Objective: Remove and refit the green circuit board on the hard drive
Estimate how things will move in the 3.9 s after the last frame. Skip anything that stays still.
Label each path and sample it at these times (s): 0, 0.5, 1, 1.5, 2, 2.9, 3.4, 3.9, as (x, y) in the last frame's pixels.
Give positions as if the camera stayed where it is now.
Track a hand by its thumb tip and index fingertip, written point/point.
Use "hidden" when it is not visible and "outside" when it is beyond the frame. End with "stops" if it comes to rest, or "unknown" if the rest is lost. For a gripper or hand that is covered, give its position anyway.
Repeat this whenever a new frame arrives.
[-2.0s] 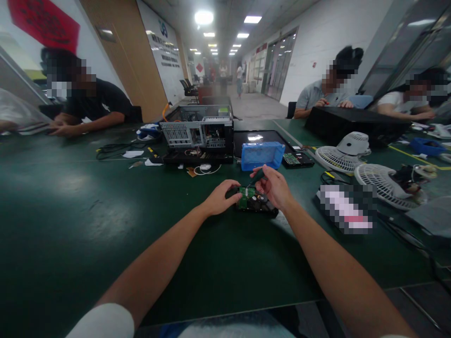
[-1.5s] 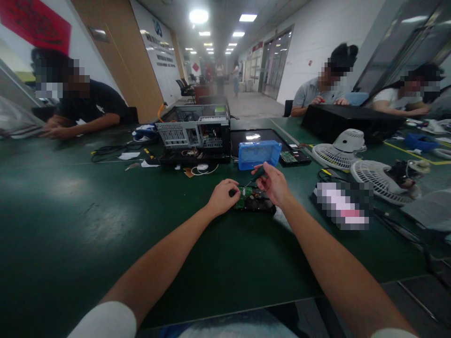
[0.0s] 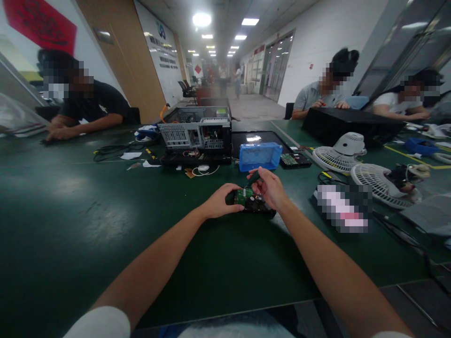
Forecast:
right hand: (261, 168)/(253, 171) (261, 168)/(253, 172) (261, 168)/(251, 172) (257, 170)/(250, 174) (252, 175)/(248, 180) (255, 172)/(248, 172) (255, 173)/(252, 175) (255, 174)/(250, 179)

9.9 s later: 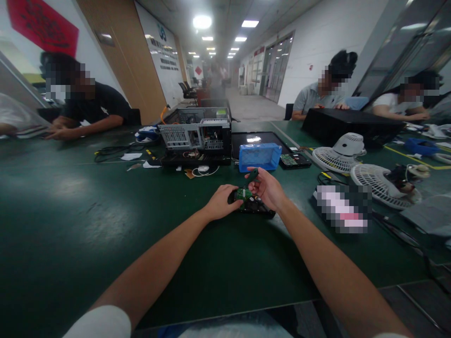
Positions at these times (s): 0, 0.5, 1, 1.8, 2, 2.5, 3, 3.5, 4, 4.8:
dark green-handled screwdriver: (251, 178) (251, 178) (250, 179) (250, 181) (249, 181) (249, 182) (250, 184) (249, 184) (252, 181) (254, 187)
left hand: (242, 202)/(240, 188) (242, 202)/(240, 188) (241, 203)/(240, 187) (236, 217)/(240, 185) stops
right hand: (259, 168)/(251, 169) (259, 170)/(250, 171) (258, 170)/(250, 172) (256, 172)/(251, 176) (255, 174)/(249, 173) (255, 173)/(248, 174) (255, 174)/(250, 179) (255, 175)/(248, 178) (259, 171)/(251, 174) (251, 188)/(251, 187)

